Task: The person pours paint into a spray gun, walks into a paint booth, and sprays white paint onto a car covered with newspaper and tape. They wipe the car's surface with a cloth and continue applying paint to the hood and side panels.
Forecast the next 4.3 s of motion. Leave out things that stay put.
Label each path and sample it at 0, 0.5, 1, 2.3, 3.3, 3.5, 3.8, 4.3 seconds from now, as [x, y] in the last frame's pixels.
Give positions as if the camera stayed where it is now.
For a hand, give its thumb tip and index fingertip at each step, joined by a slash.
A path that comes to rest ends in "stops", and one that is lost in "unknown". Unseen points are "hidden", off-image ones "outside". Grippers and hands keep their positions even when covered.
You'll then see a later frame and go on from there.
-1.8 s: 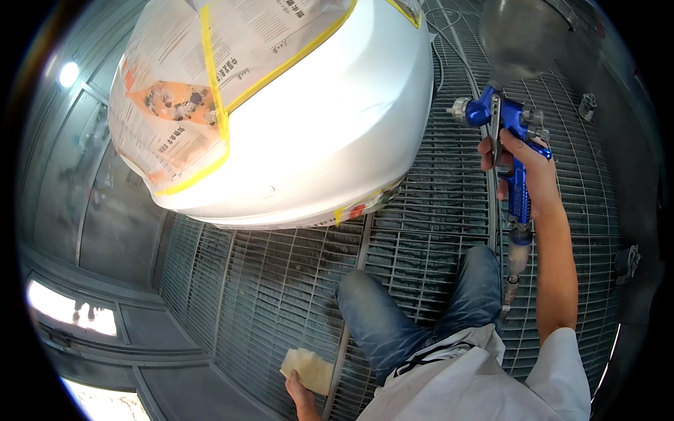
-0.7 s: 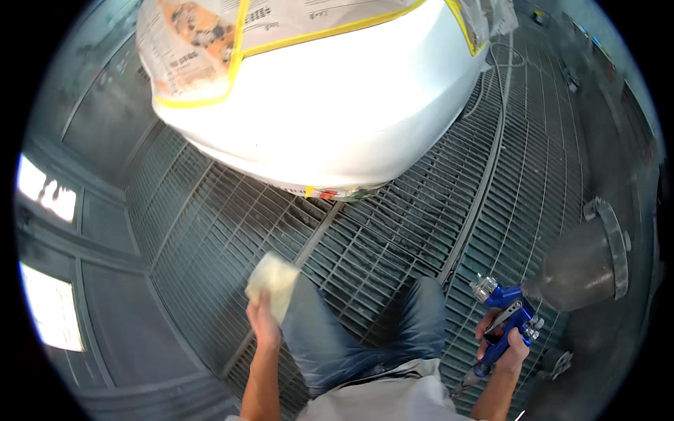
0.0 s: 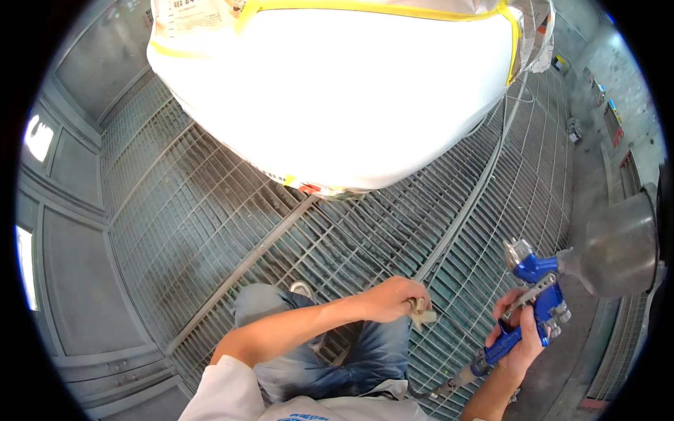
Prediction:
blue spray gun with grey cup: [548, 279] [513, 254] [507, 246] [485, 185] [514, 196] [535, 214] [509, 251] [450, 249]
pale yellow wiping cloth: [421, 314] [387, 342] [391, 345] [342, 265] [344, 266] [345, 267] stops
grey air hose: [448, 253] [427, 252] [417, 259] [390, 287] [408, 286] [412, 291] [410, 296] [432, 215]
left hand: [412, 305]/[421, 306] [439, 333]/[453, 327] [440, 341]/[435, 345] [393, 294]/[385, 280] [395, 297]/[385, 284] [395, 298]/[385, 285] [389, 303]/[378, 288] [385, 307]/[379, 293]
right hand: [531, 306]/[519, 292] [492, 287]/[484, 264] [481, 289]/[474, 263] [463, 235]/[453, 213] [502, 234]/[481, 229] [524, 241]/[507, 232] [490, 277]/[480, 260] [424, 289]/[413, 265]

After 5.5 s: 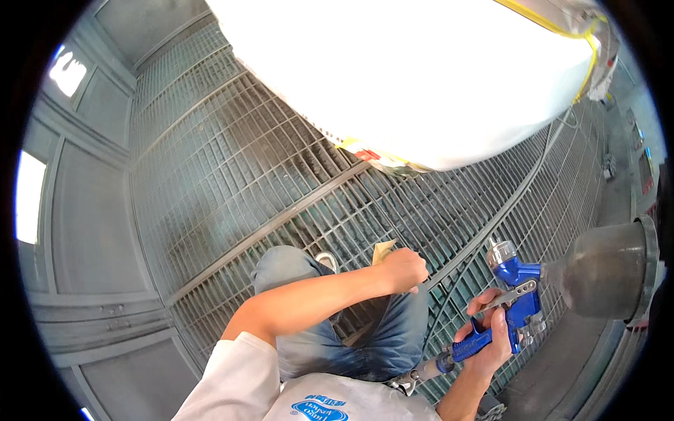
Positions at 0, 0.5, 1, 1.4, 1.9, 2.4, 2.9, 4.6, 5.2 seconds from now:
blue spray gun with grey cup: [527, 284] [520, 299] [351, 157] [300, 110] [340, 141] [467, 333] [472, 348] hidden hidden
pale yellow wiping cloth: [383, 252] [332, 258] [198, 278] [185, 262] [194, 265] [205, 283] [209, 306] hidden hidden
grey air hose: [442, 305] [419, 334] [251, 343] [201, 261] [215, 277] [344, 319] [391, 363] hidden hidden
left hand: [415, 294]/[411, 279] [408, 286]/[398, 267] [205, 246]/[211, 248] [189, 235]/[194, 240] [200, 238]/[205, 243] [208, 251]/[213, 255] [209, 269]/[215, 274] unknown
right hand: [503, 310]/[494, 293] [490, 327]/[484, 307] [315, 186]/[328, 170] [270, 139]/[288, 132] [306, 176]/[320, 167] [428, 344]/[442, 322] [440, 362]/[454, 335] unknown

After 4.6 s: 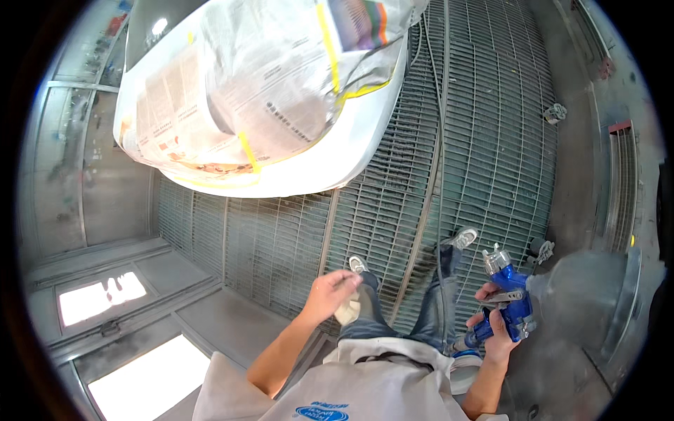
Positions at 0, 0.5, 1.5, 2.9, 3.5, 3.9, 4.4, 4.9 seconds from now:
blue spray gun with grey cup: [516, 293] [629, 219] hidden hidden hidden hidden hidden hidden
pale yellow wiping cloth: [348, 309] [488, 189] outside hidden hidden hidden hidden hidden
grey air hose: [440, 289] [546, 251] outside hidden hidden hidden hidden outside
left hand: [355, 279]/[358, 277] [462, 180]/[444, 157] [532, 14]/outside unknown
right hand: [494, 309]/[499, 282] [621, 233]/[617, 212] unknown

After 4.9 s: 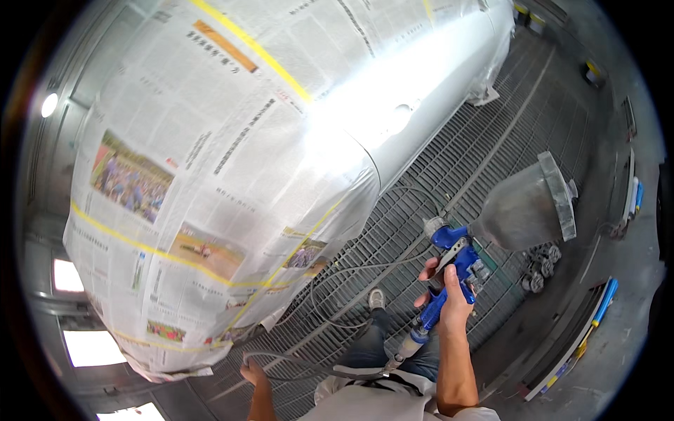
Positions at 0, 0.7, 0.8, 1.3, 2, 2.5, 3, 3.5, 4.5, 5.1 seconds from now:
blue spray gun with grey cup: [460, 245] [408, 199] [416, 207] [415, 220] [403, 228] [399, 233] [445, 225] [499, 106] [464, 21] [506, 11]
grey air hose: [316, 366] [297, 336] [301, 337] [302, 339] [310, 323] [315, 319] [346, 350] [437, 276] [552, 149] [531, 125]
left hand: [243, 356]/[251, 369] [226, 361]/[235, 374] [227, 362]/[236, 375] [235, 363]/[233, 364] [236, 360]/[235, 363] [239, 355]/[237, 357] [262, 367]/[258, 369] [359, 317]/[358, 335] [496, 283]/[489, 290] [525, 231]/[519, 236]
right hand: [452, 264]/[439, 257] [397, 216]/[388, 215] [404, 223]/[397, 222] [406, 234]/[392, 229] [395, 234]/[389, 238] [392, 234]/[388, 236] [441, 236]/[429, 234] [490, 125]/[486, 127] [473, 32]/[476, 36] [506, 19]/[508, 21]

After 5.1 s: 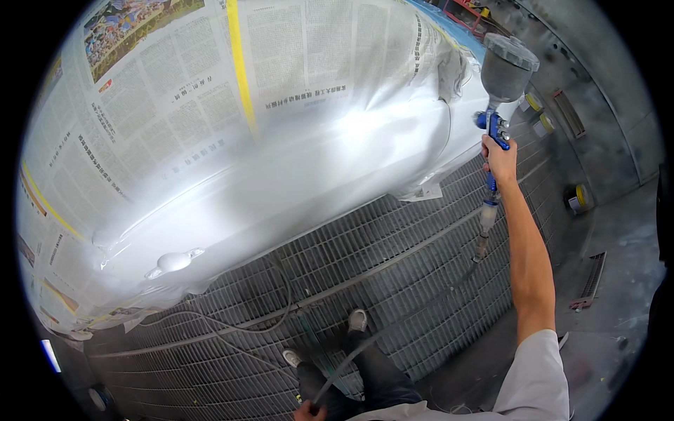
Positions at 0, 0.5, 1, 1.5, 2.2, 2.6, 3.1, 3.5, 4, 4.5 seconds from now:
blue spray gun with grey cup: [495, 123] [391, 184] [152, 316] [267, 270] [485, 174] [360, 247] [200, 330] [335, 267] [447, 209] [340, 260]
grey air hose: [379, 335] [307, 380] [240, 420] [280, 403] [364, 318] [296, 367] [254, 395] [289, 364] [336, 315] [283, 331]
left hand: [319, 405]/[314, 403] [266, 420]/outside outside outside [303, 388]/[300, 391] [252, 401]/[253, 405] [221, 414]/outside [237, 384]/[240, 391] [282, 350]/[277, 354] [238, 345]/[240, 352]
right hand: [485, 137]/[487, 139] [381, 216]/[387, 224] [161, 343]/[154, 313] [267, 297]/[275, 295] [471, 185]/[471, 189] [350, 270]/[355, 258] [209, 343]/[197, 319] [328, 284]/[332, 285] [435, 216]/[434, 221] [334, 271]/[336, 271]

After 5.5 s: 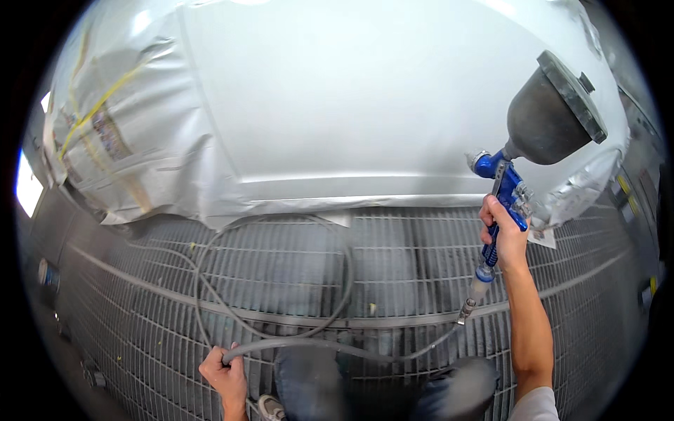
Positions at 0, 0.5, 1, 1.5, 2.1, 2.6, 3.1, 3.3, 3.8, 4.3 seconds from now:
blue spray gun with grey cup: [503, 174] [588, 197] [484, 204] [324, 210] [517, 215] [554, 222] [493, 231] [449, 230] [321, 233] [282, 261]
grey air hose: [337, 346] [440, 308] [357, 347] [283, 364] [413, 345] [435, 310] [398, 341] [354, 351] [249, 361] [215, 358]
left hand: [232, 347]/[228, 365] [327, 342]/[318, 354] [254, 353]/[249, 371] [219, 374]/[217, 392] [321, 358]/[309, 370] [365, 353]/[355, 363] [306, 358]/[298, 370] [270, 361]/[263, 376] [197, 362]/[191, 374] [173, 348]/[165, 354]
right hand: [491, 197]/[490, 208] [575, 205]/[572, 210] [472, 224]/[471, 232] [317, 234]/[321, 226] [507, 228]/[505, 233] [543, 225]/[542, 228] [480, 242]/[480, 249] [436, 246]/[437, 252] [310, 254]/[314, 248] [269, 276]/[278, 263]

